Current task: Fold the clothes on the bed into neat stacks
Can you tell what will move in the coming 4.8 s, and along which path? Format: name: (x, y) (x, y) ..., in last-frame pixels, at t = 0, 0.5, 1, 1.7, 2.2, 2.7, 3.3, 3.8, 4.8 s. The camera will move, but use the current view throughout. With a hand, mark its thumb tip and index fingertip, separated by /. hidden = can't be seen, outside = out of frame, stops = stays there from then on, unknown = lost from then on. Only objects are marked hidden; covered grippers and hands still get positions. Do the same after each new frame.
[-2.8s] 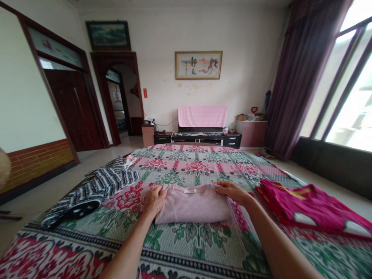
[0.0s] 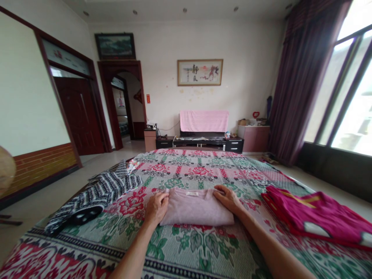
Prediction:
left hand: (165, 198)/(169, 195) (165, 198)/(170, 195) (165, 198)/(169, 195) (165, 197)/(169, 194) (162, 194)/(161, 191) (165, 200)/(163, 207) (167, 199)/(165, 204) (165, 197)/(164, 197) (168, 202)/(163, 206)
right hand: (215, 192)/(214, 189) (223, 204)/(219, 194) (216, 210)/(210, 199) (209, 210)/(205, 195) (210, 209)/(207, 196) (220, 202)/(222, 206) (218, 201)/(219, 205) (219, 196)/(218, 195) (217, 203)/(217, 204)

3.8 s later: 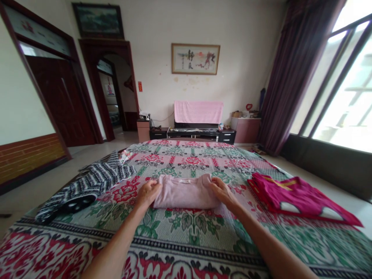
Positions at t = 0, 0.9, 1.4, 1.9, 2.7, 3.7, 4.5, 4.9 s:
pale pink top: (185, 194) (184, 193) (185, 194) (240, 184) (309, 193) stops
left hand: (159, 185)/(158, 185) (161, 189)/(156, 193) (162, 185)/(159, 188) (212, 174)/(206, 174) (255, 193)/(249, 183) (165, 189)/(166, 188) stops
right hand: (210, 183)/(209, 182) (207, 189)/(208, 189) (208, 186)/(208, 177) (264, 175)/(258, 167) unknown

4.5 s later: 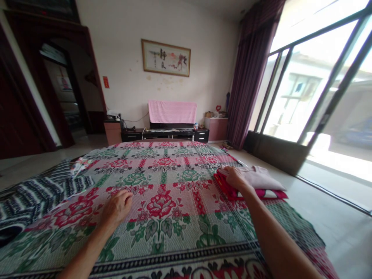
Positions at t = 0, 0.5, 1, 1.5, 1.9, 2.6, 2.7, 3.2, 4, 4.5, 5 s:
black and white striped sweater: (38, 196) (38, 196) (38, 196) (38, 196) (38, 196) (38, 196) (38, 196) (38, 196) (8, 200) outside (47, 206)
left hand: (131, 197)/(133, 196) (130, 197)/(134, 196) (130, 197)/(134, 197) (129, 197)/(134, 198) (123, 201)/(124, 198) (116, 203)/(117, 197) (116, 203)/(117, 197) (112, 205)/(115, 198) outside (107, 181)/(107, 187) (112, 189)/(115, 184)
right hand: (228, 175)/(223, 172) (220, 170)/(222, 172) (181, 197)/(178, 194) (183, 195)/(179, 195) (184, 193)/(180, 194) (186, 191)/(182, 191) (185, 189)/(181, 190) (162, 188)/(158, 189) (162, 187)/(158, 187) (162, 182)/(162, 177) (150, 191)/(150, 181)

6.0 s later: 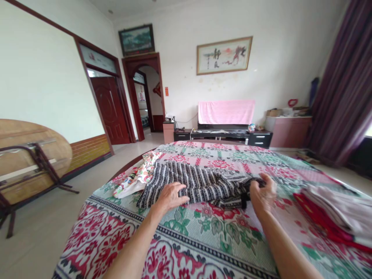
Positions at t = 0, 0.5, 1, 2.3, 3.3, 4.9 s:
black and white striped sweater: (196, 184) (197, 185) (197, 185) (199, 182) (203, 174) (193, 170)
left hand: (187, 199)/(186, 188) (178, 204)/(182, 190) (170, 200)/(182, 191) (171, 197)/(173, 192) (147, 150)/(151, 145) (135, 129)/(135, 125)
right hand: (255, 181)/(258, 173) (211, 195)/(209, 188) (215, 200)/(209, 190) (236, 191)/(233, 182) (242, 179)/(237, 169) (273, 114)/(270, 113)

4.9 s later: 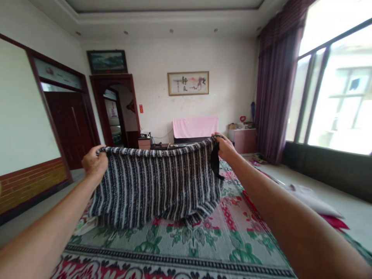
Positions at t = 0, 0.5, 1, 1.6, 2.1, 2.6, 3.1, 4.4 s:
black and white striped sweater: (160, 184) (177, 187) (177, 193) (175, 194) (176, 194) (176, 194) (176, 193) (174, 193)
left hand: (102, 151)/(102, 147) (128, 202)/(136, 197) (138, 201)/(138, 197) (130, 206)/(128, 201) (135, 199)/(134, 197) (137, 202)/(136, 201) (134, 215)/(134, 206) (129, 219)/(129, 215)
right hand: (215, 133)/(214, 132) (231, 174)/(228, 176) (215, 186)/(211, 184) (213, 193)/(211, 187) (205, 187)/(207, 195) (201, 207)/(204, 196) (217, 212)/(213, 202) (220, 213)/(215, 202)

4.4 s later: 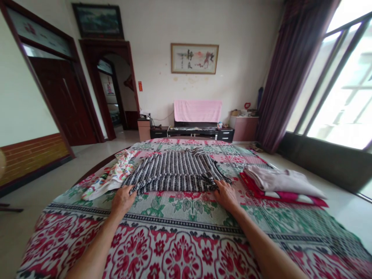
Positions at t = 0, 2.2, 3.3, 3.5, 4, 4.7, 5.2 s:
black and white striped sweater: (176, 171) (186, 165) (184, 165) (184, 165) (184, 166) (184, 167) (184, 169)
right hand: (217, 190)/(214, 181) (227, 176)/(222, 169) (226, 176)/(226, 182) (227, 176)/(224, 172) (219, 185)/(213, 183) (220, 194)/(210, 189) (224, 197)/(211, 196)

